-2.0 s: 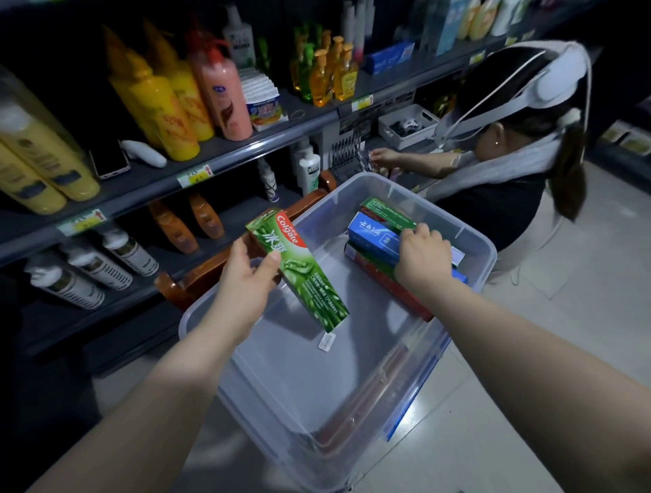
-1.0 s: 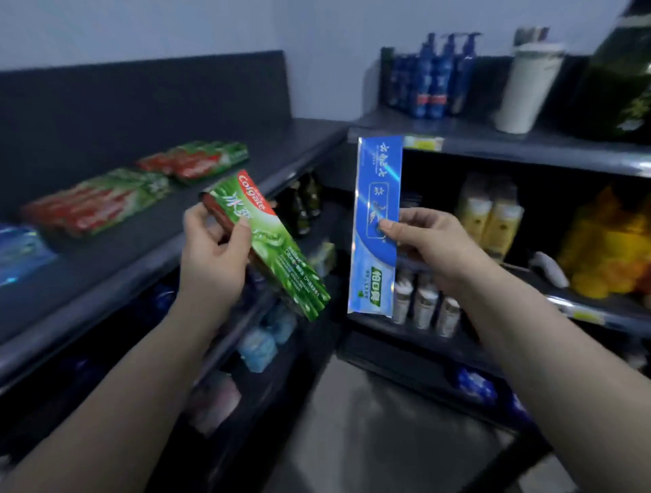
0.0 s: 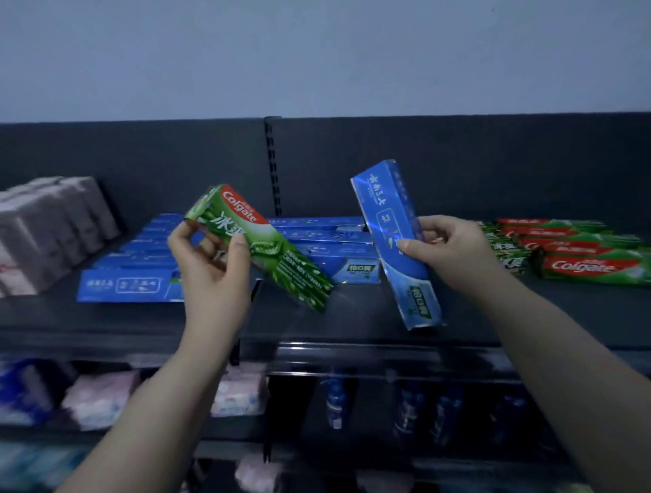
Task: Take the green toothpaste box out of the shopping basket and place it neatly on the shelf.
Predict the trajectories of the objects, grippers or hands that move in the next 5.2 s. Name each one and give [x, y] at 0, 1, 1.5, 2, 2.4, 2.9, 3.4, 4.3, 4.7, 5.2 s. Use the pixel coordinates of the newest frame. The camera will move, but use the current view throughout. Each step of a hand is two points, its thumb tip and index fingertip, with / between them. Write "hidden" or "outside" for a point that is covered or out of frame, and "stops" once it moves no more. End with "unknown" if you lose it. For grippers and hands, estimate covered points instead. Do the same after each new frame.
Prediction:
green Colgate mint toothpaste box: [260, 247] [342, 255] [372, 296] [372, 296] [372, 296] [372, 296] [372, 296] [351, 295] [452, 289] [532, 243]
blue toothpaste box: [398, 244] [419, 234] [389, 252] [261, 266] [199, 288] [175, 292] [158, 316] [221, 266] [317, 280] [335, 282]
left hand: [237, 232]/[210, 218] [303, 260]/[277, 250] [326, 229]/[312, 211] [192, 253]/[209, 259] [109, 320]/[114, 265] [89, 286]/[119, 291] [73, 310]/[81, 311] [175, 267]/[156, 248] [273, 273]/[254, 251] [506, 299]/[496, 279]
right hand: [398, 244]/[400, 230] [417, 234]/[424, 209] [392, 255]/[383, 224] [321, 284]/[312, 249] [266, 309]/[268, 236] [225, 276]/[258, 290] [226, 292]/[236, 289] [363, 304]/[364, 262] [443, 290]/[445, 258] [506, 238]/[497, 238]

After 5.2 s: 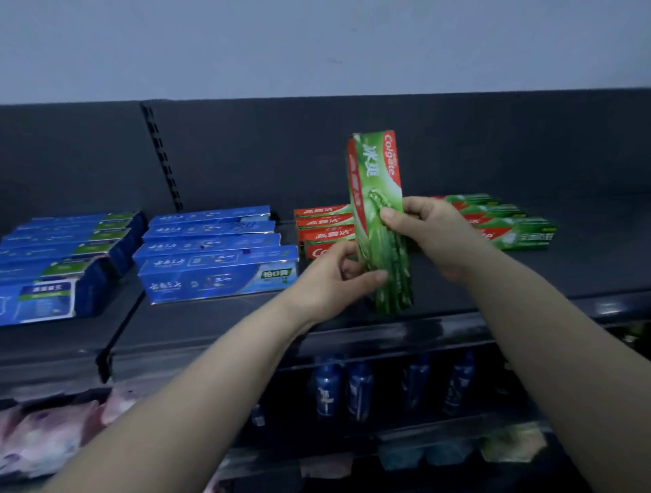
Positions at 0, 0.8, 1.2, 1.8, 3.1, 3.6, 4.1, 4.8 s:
green Colgate mint toothpaste box: [379, 219] [417, 235] [410, 238] [432, 222] [369, 255] stops
left hand: [383, 276]/[376, 257] [367, 272]/[353, 241] [354, 266]/[342, 230] [349, 216]/[343, 197] [413, 421]/[428, 365] unknown
right hand: [379, 215]/[374, 217] [469, 233]/[449, 215] [476, 231]/[450, 218] [399, 181]/[399, 124] [503, 478]/[549, 419] unknown

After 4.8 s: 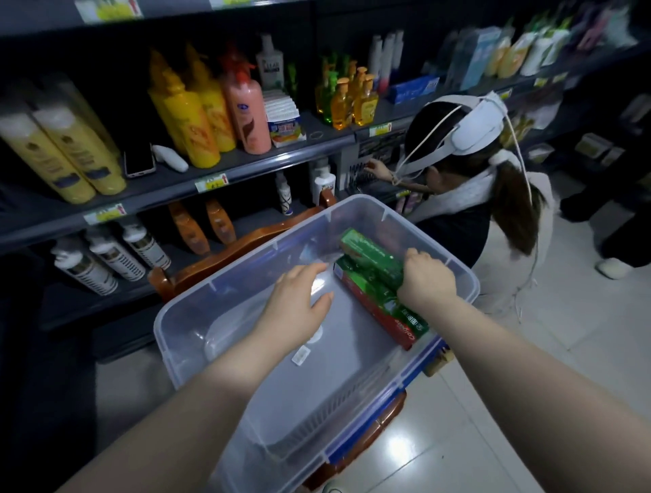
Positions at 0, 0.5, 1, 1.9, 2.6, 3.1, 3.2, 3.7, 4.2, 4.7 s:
green Colgate mint toothpaste box: [378, 259] [320, 277] [258, 269] outside hidden hidden hidden hidden hidden hidden
green and red Colgate anticavity toothpaste box: [378, 291] [378, 291] [368, 271] outside hidden hidden hidden hidden outside outside
left hand: [329, 289]/[324, 261] [287, 278]/[282, 264] [231, 271]/[217, 263] outside unknown
right hand: [409, 286]/[412, 264] [367, 299]/[372, 254] [370, 304]/[381, 282] outside unknown

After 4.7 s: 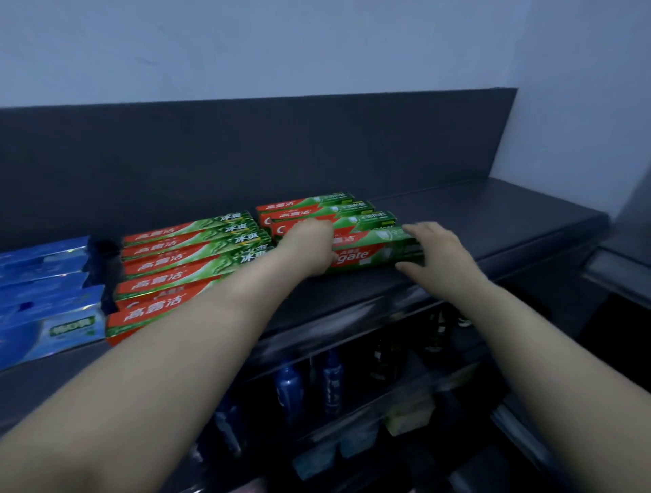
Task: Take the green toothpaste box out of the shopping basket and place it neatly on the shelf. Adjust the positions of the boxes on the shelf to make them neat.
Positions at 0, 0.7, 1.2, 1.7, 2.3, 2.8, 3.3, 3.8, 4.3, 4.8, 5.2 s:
green Colgate mint toothpaste box: hidden hidden hidden hidden hidden hidden outside [281, 342] [236, 313] [231, 303] [231, 303]
left hand: [338, 252]/[326, 235] [476, 404]/[482, 345] unknown
right hand: [398, 264]/[406, 225] [539, 433]/[587, 373] unknown

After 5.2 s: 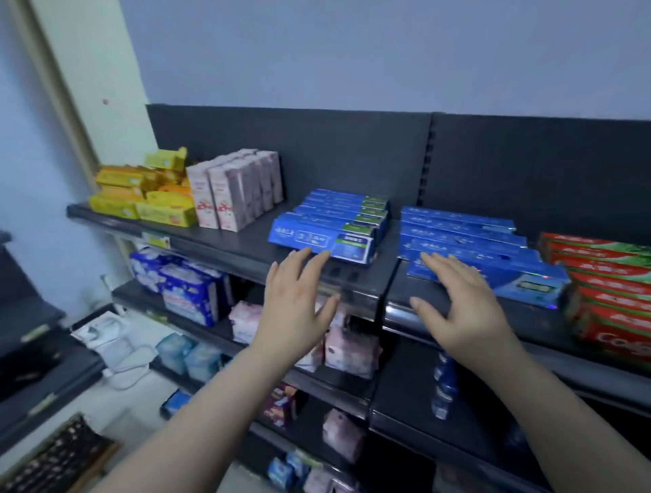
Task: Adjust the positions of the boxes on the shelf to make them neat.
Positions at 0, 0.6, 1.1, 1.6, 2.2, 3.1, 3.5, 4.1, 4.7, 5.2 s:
yellow toothpaste box with orange tab: [122, 178] [122, 178] [122, 178] [122, 178] [122, 178] [141, 169] [122, 169] [128, 177] [116, 188] [117, 187]
yellow toothpaste box with orange tab: hidden hidden [138, 170] [138, 170] [138, 170] hidden hidden [135, 156] [123, 159] [123, 162]
left hand: [337, 293]/[325, 255] [158, 254]/[146, 223] [99, 220]/[79, 194] [101, 195]/[78, 164] [94, 188]/[108, 166] [113, 153]/[126, 159] [123, 160]/[123, 159] [116, 151]/[121, 154] [102, 152]/[107, 153] [108, 157]/[111, 162]
right hand: [410, 298]/[418, 251] [209, 258]/[213, 223] [139, 214]/[141, 187] [118, 204]/[136, 156] [111, 179]/[143, 152] [143, 153]/[147, 157] [127, 156]/[124, 156] [135, 163]/[133, 164] [122, 176]/[122, 171] [132, 156]/[135, 161]

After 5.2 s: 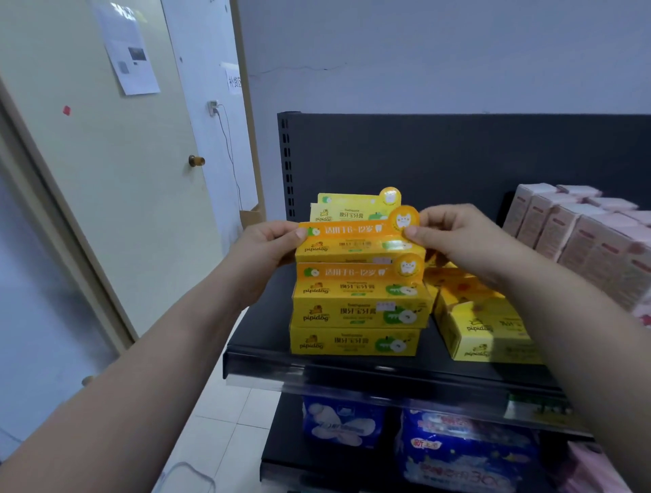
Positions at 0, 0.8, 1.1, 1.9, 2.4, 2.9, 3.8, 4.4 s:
pale yellow toothpaste box: [353, 207] [353, 207] [353, 207] [355, 230] [347, 233] stops
left hand: [305, 231]/[316, 241] [335, 312]/[308, 234] [302, 203]/[291, 194] [309, 228]/[315, 235] [297, 226]/[335, 253] [290, 214]/[326, 242] [297, 199]/[325, 238] [302, 187]/[327, 223]
right hand: [402, 228]/[400, 237] [365, 298]/[406, 233] [396, 203]/[417, 180] [397, 235]/[394, 231] [396, 205]/[374, 238] [409, 200]/[378, 232] [411, 179]/[402, 224] [379, 180]/[373, 220]

